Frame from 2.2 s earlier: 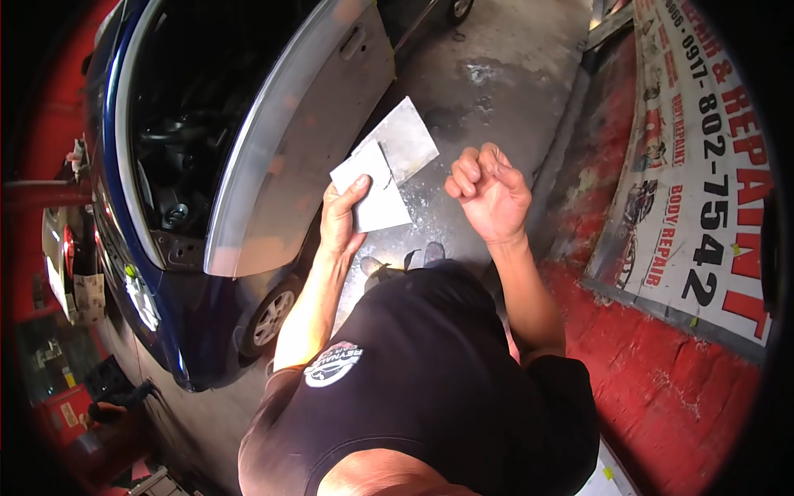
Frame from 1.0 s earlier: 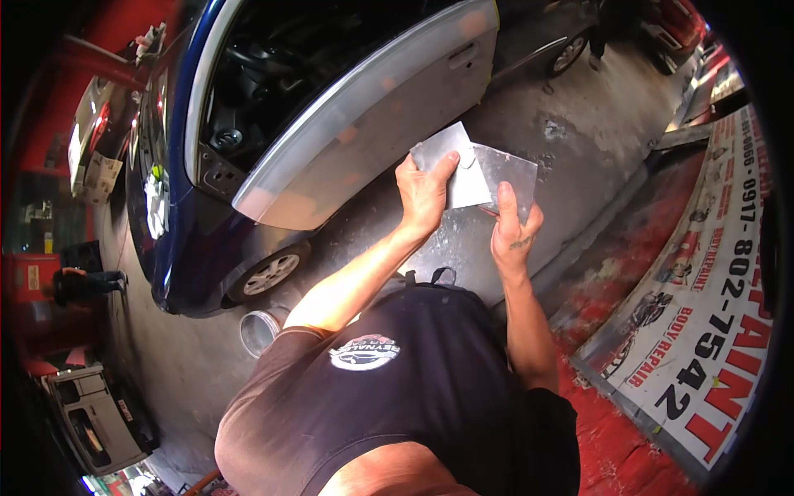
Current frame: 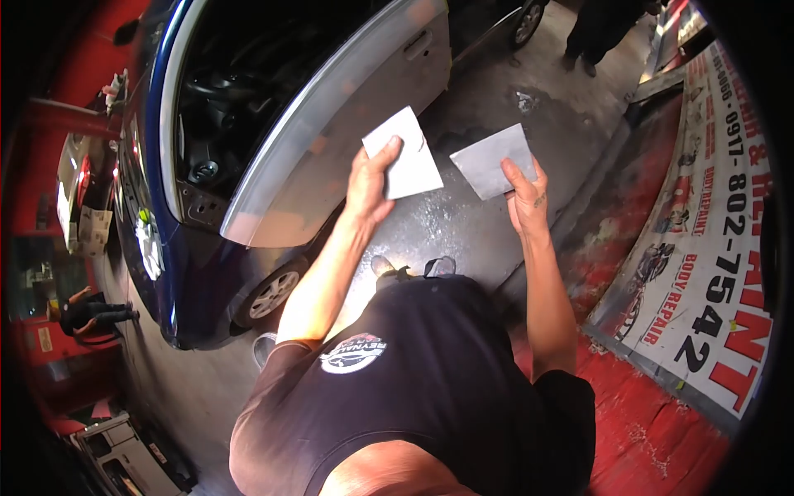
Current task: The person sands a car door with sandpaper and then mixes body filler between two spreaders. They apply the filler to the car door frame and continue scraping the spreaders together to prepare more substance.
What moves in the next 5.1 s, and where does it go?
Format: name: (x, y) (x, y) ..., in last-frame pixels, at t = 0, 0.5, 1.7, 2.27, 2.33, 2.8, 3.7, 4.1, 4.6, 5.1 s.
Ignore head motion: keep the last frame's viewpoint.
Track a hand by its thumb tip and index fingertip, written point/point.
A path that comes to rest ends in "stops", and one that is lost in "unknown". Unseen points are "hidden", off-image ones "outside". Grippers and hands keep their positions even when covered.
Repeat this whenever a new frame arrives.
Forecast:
metal filler spreader: (404, 154) (404, 166) (379, 165) (346, 153) (343, 153) (306, 143) (303, 148) (312, 150) (322, 119) (354, 118)
metal filler spreader: (494, 162) (478, 179) (436, 155) (348, 187) (346, 185) (331, 165) (309, 136) (381, 133) (374, 129) (366, 125)
left hand: (400, 140)/(403, 131) (387, 149)/(402, 144) (345, 163)/(362, 146) (314, 157)/(346, 143) (310, 158)/(342, 144) (279, 143)/(315, 135) (294, 142)/(311, 147) (303, 138)/(322, 149) (312, 118)/(329, 123) (345, 115)/(361, 118)
right hand: (507, 160)/(504, 144) (484, 184)/(489, 167) (441, 175)/(430, 155) (369, 198)/(349, 176) (364, 198)/(345, 176) (316, 161)/(307, 141) (310, 144)/(312, 126) (376, 128)/(387, 121) (325, 142)/(329, 127) (365, 127)/(368, 113)

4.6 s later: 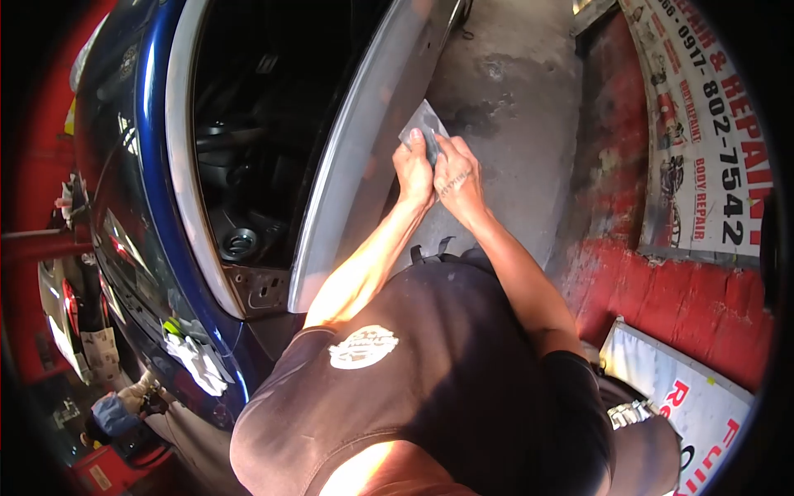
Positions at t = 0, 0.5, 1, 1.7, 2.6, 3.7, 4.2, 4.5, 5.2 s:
metal filler spreader: (423, 129) (455, 122) (532, 89) (546, 96) (530, 113) (521, 119) (524, 110) (533, 112) (559, 148)
metal filler spreader: (485, 130) (483, 127) (523, 124) (572, 122) (561, 129) (574, 98) (582, 125) (587, 93) (569, 112)
left hand: (412, 130)/(433, 133) (447, 120)/(458, 120) (523, 88)/(526, 87) (538, 93)/(533, 88) (529, 104)/(525, 107) (508, 117)/(503, 108) (513, 112)/(507, 103) (524, 105)/(529, 102) (553, 129)/(559, 131)
right hand: (445, 155)/(440, 136) (484, 129)/(478, 113) (564, 123)/(557, 105) (582, 129)/(576, 113) (570, 130)/(560, 120) (577, 113)/(570, 94) (584, 126)/(583, 105) (593, 105)/(590, 85) (578, 132)/(571, 108)

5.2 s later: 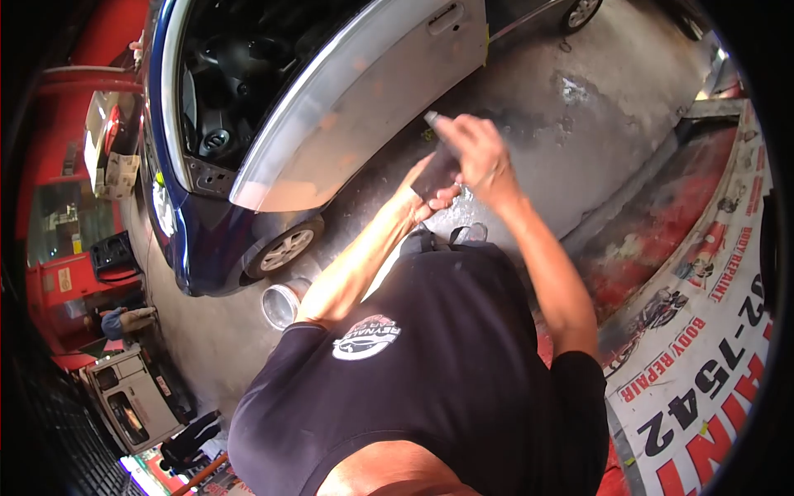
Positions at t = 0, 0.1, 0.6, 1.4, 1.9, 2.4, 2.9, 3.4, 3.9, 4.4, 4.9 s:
metal filler spreader: (438, 171) (438, 163) (434, 151) (392, 138) (383, 141) (391, 150) (395, 154) (441, 154) (427, 143) (442, 135) (434, 155)
metal filler spreader: (444, 134) (457, 130) (417, 200) (438, 179) (444, 176) (450, 165) (483, 147) (487, 129) (468, 162) (486, 140) (493, 145)
left hand: (441, 149)/(455, 154) (442, 142)/(459, 149) (426, 151)/(439, 156) (390, 118)/(404, 115) (382, 119)/(398, 115) (395, 126)/(414, 122) (387, 127)/(406, 119) (430, 137)/(425, 128) (435, 130)/(430, 128) (456, 133)/(449, 114) (444, 154)/(450, 139)
right hand: (457, 162)/(439, 129) (464, 155)/(448, 122) (426, 203)/(406, 181) (446, 184)/(436, 158) (450, 179)/(442, 155) (460, 170)/(450, 147) (481, 154)/(476, 145) (495, 140)/(482, 140) (468, 160)/(463, 149) (487, 165)/(491, 150) (506, 159)/(502, 132)

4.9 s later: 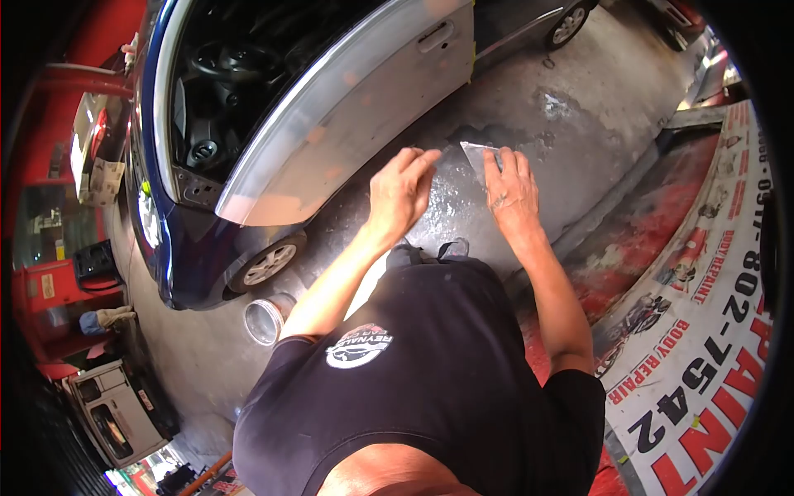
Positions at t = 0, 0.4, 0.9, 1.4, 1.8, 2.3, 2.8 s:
metal filler spreader: (425, 173) (419, 188) (423, 170) (449, 198) (430, 154) (433, 139) (438, 145)
metal filler spreader: (481, 164) (488, 163) (459, 129) (500, 164) (499, 146) (473, 179) (451, 162)
left hand: (435, 172)/(441, 158) (431, 182)/(432, 167) (435, 170)/(433, 161) (464, 191)/(464, 180) (425, 138)/(418, 127) (445, 125)/(439, 118) (423, 130)/(423, 110)
right hand: (493, 177)/(490, 151) (498, 177)/(488, 150) (528, 183)/(532, 191) (519, 174)/(504, 150) (505, 157)/(497, 144) (463, 181)/(461, 179) (459, 168)/(462, 149)

